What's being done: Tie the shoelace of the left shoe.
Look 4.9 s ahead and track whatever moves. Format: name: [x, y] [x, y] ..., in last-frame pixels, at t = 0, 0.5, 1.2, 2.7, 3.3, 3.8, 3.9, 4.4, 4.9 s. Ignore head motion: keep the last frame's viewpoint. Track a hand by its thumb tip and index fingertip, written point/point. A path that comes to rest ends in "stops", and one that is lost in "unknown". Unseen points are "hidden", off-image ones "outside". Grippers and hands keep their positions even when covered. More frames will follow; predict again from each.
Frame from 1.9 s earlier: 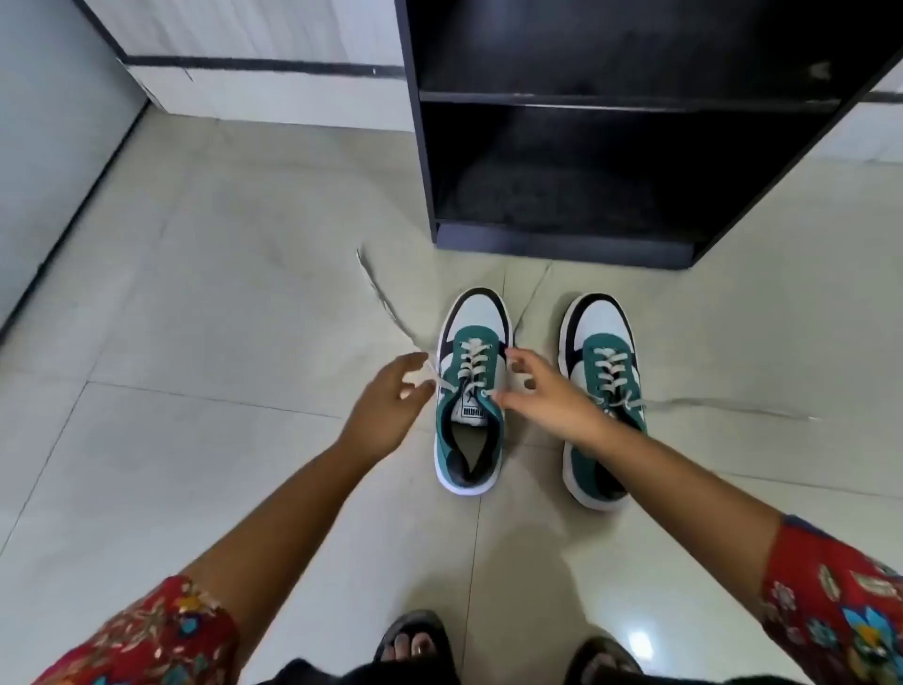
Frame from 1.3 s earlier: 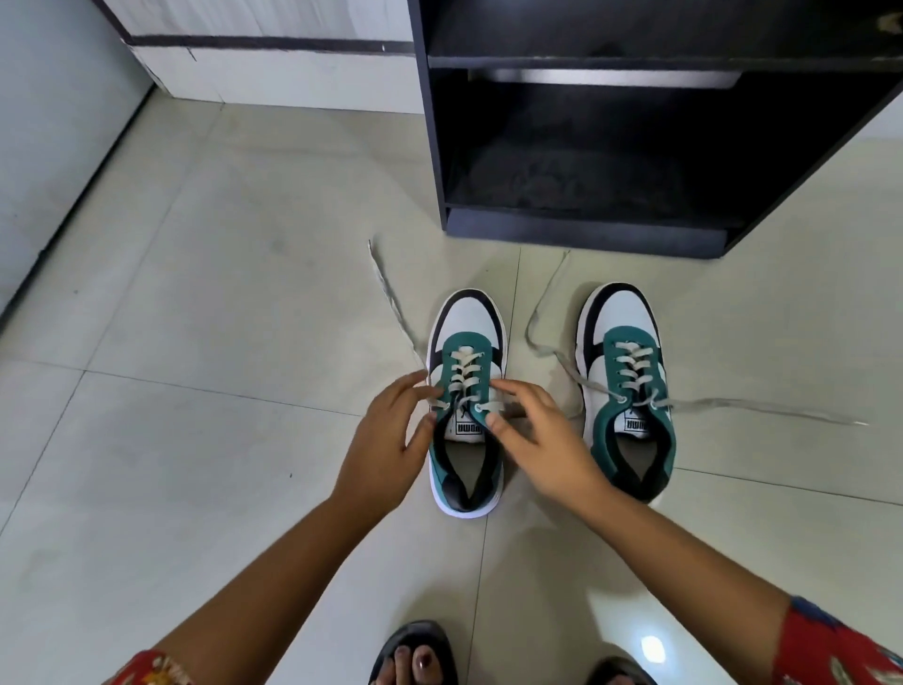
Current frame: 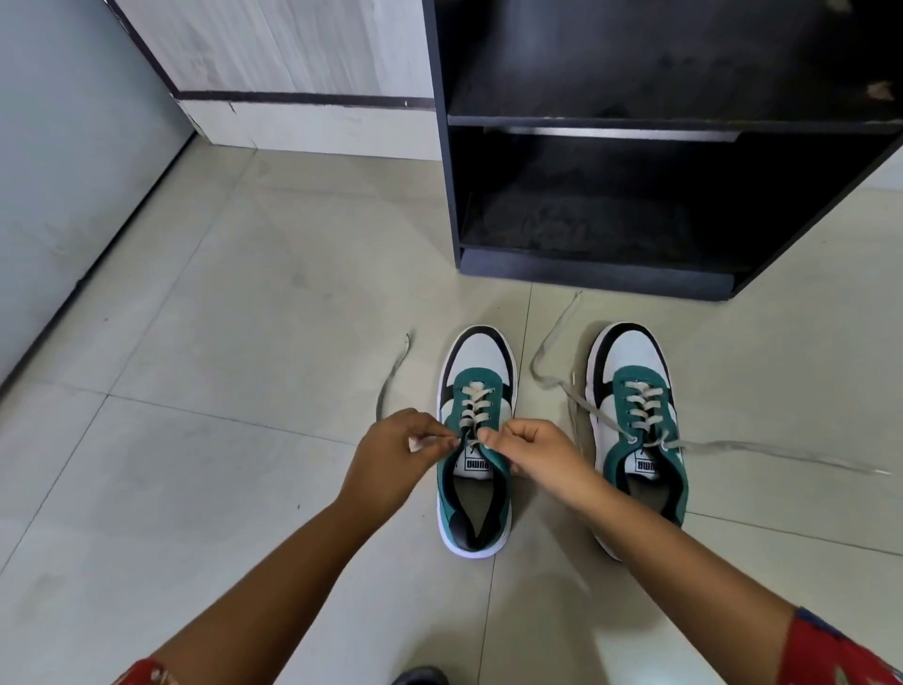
left hand: [453, 437]/[455, 436] [420, 430]/[415, 445] [440, 429]/[453, 432] [460, 394]/[464, 428] [393, 367]/[367, 404] [437, 437]/[452, 412] [446, 433]/[459, 418] [430, 440]/[424, 438] [460, 442]/[449, 468]
right hand: [476, 434]/[514, 460] [537, 426]/[563, 446] [499, 440]/[490, 430] [491, 438]/[483, 413] [592, 361]/[583, 370] [513, 437]/[521, 421] [483, 445]/[495, 432] [520, 462]/[544, 486] [469, 465]/[504, 460]

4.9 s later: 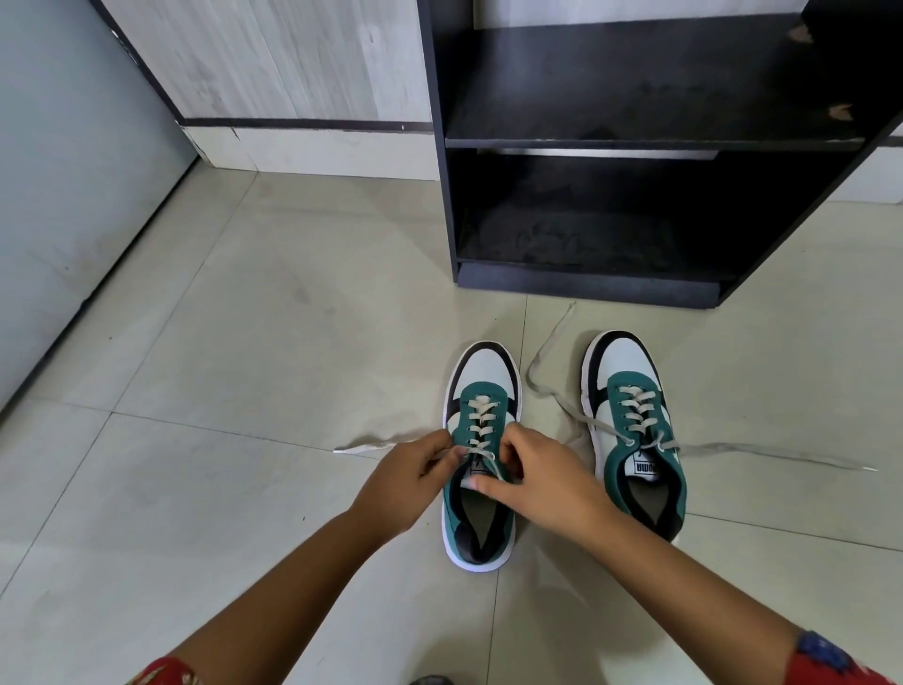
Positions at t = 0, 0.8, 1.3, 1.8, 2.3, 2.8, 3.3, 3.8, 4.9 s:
left hand: [464, 447]/[454, 473] [453, 449]/[452, 475] [434, 432]/[445, 457] [449, 421]/[459, 438] [475, 421]/[483, 415] [477, 415]/[480, 422] [477, 438]/[477, 432] [467, 431]/[446, 430] [431, 420]/[426, 435]
right hand: [473, 469]/[506, 464] [498, 456]/[516, 485] [513, 438]/[512, 465] [526, 422]/[511, 435] [497, 427]/[502, 419] [493, 421]/[490, 426] [485, 413]/[477, 425] [502, 399]/[495, 423] [528, 431]/[541, 450]

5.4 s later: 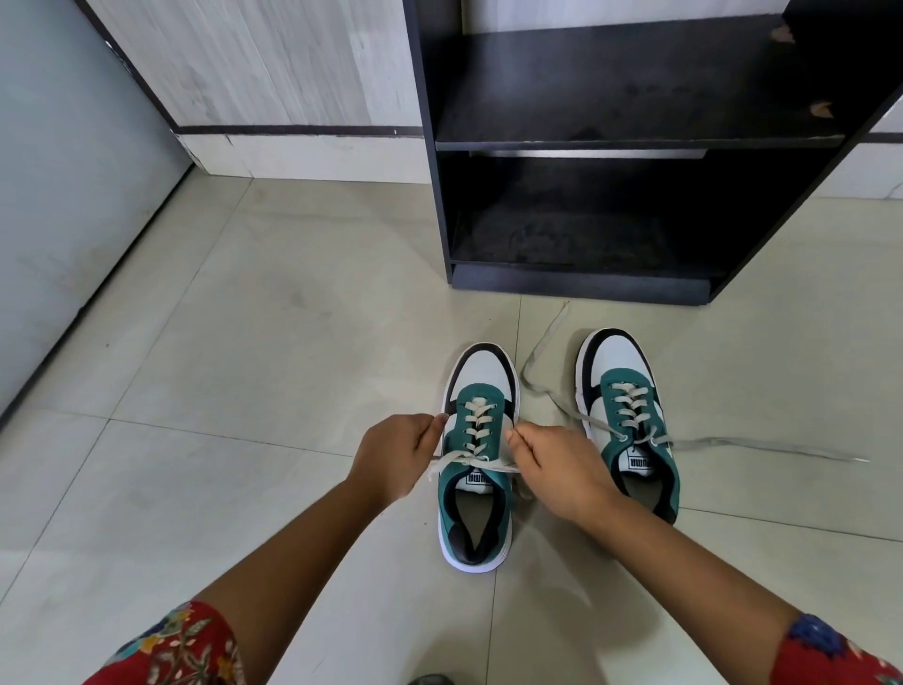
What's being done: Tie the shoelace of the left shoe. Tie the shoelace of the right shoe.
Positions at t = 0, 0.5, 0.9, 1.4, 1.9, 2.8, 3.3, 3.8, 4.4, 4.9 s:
green and white sneaker: [477, 452] [476, 450] [468, 440] [468, 416] [463, 410] stops
green and white sneaker: [628, 435] [628, 435] [628, 435] [628, 435] [634, 440] [636, 437] [636, 442] [633, 445] [627, 443] [646, 445]
left hand: [441, 411]/[418, 451] [418, 409]/[420, 451] [424, 404]/[451, 430] [464, 402]/[443, 360] [601, 433]/[624, 408] [589, 418]/[561, 433] [584, 409]/[567, 393] [609, 418]/[606, 426] [587, 413]/[609, 424] [640, 398]/[635, 414]
right hand: [508, 427]/[523, 462] [521, 438]/[531, 473] [491, 426]/[494, 403] [558, 433]/[541, 427] [674, 459]/[672, 437] [665, 441]/[699, 472] [707, 442]/[705, 461] [668, 437]/[673, 435] [674, 440]/[661, 438] [656, 423]/[659, 414]

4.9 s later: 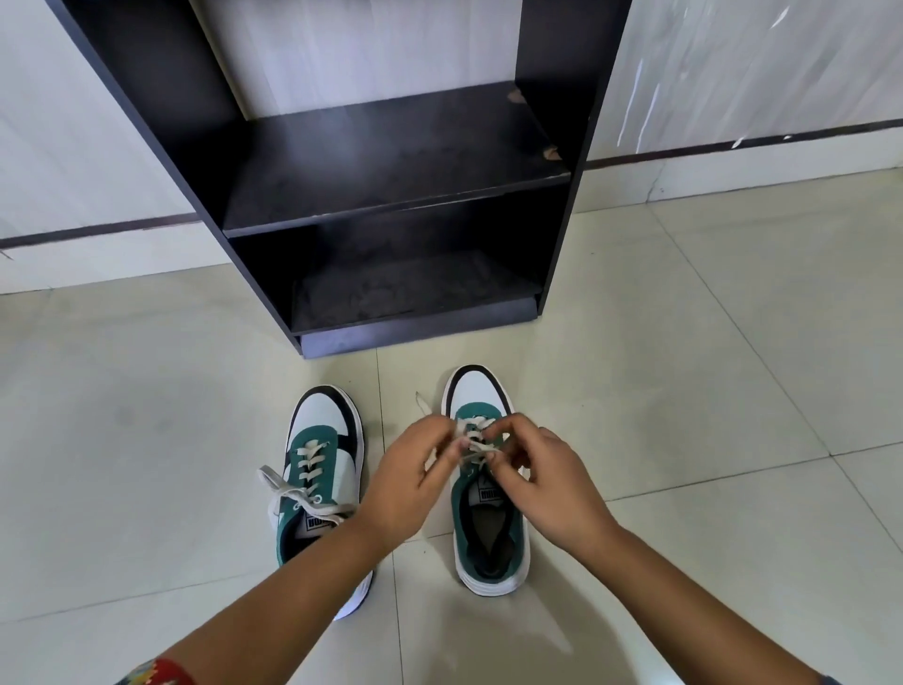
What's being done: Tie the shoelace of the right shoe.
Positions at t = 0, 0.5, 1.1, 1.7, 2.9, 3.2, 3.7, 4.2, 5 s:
left hand: [465, 435]/[466, 450] [459, 443]/[466, 485] [399, 424]/[373, 451] [441, 464]/[442, 462] [431, 446]/[451, 465] [441, 448]/[444, 464] [477, 459]/[496, 458] [473, 444]/[472, 453] [477, 459]/[467, 453]
right hand: [489, 452]/[488, 443] [467, 480]/[467, 487] [567, 415]/[587, 449] [523, 461]/[533, 469] [541, 454]/[518, 468] [528, 444]/[529, 463] [497, 455]/[486, 439] [493, 454]/[491, 457] [499, 451]/[496, 449]

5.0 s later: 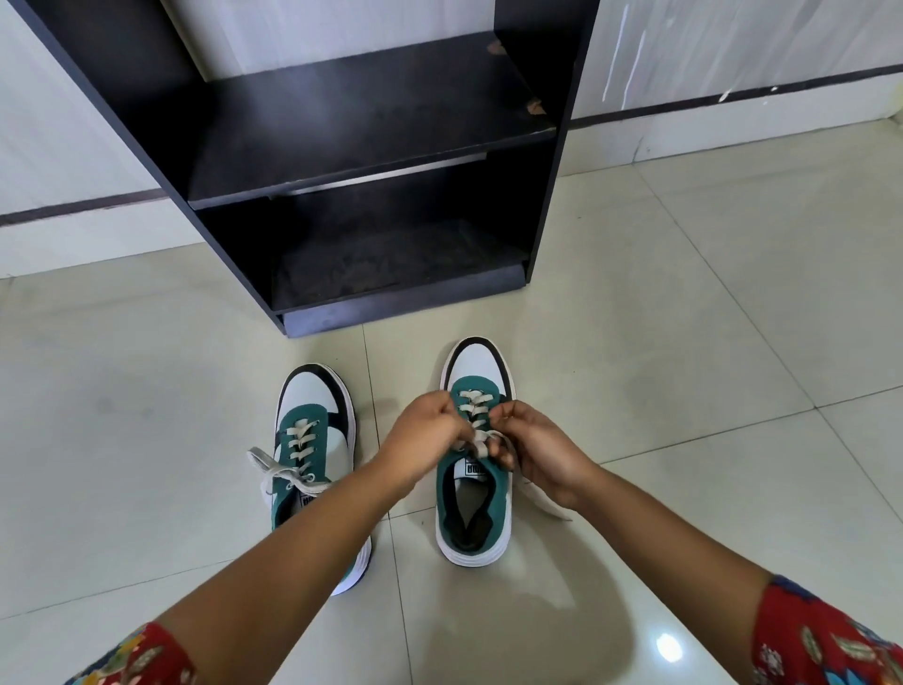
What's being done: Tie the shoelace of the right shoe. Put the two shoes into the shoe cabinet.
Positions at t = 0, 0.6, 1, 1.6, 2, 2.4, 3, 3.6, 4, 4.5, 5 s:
green and white sneaker: [313, 469] [313, 469] [313, 469] [313, 469] [313, 469] [313, 469] [314, 477] [323, 445] [167, 252] hidden outside
green and white sneaker: [474, 451] [473, 451] [474, 448] [473, 447] [474, 446] [474, 452] [477, 445] [444, 414] [453, 274] outside outside
left hand: [470, 427]/[460, 422] [468, 424]/[463, 423] [416, 415]/[421, 419] [439, 435]/[419, 443] [429, 438]/[409, 450] [412, 416]/[425, 443] [351, 551]/[317, 517] [356, 538]/[322, 546] [222, 449]/[123, 446] unknown
right hand: [492, 419]/[490, 417] [482, 435]/[491, 438] [538, 433]/[531, 439] [526, 423]/[527, 434] [531, 432]/[534, 443] [533, 429]/[537, 432] [474, 552]/[483, 489] [461, 503]/[483, 478] [467, 387]/[512, 321] unknown

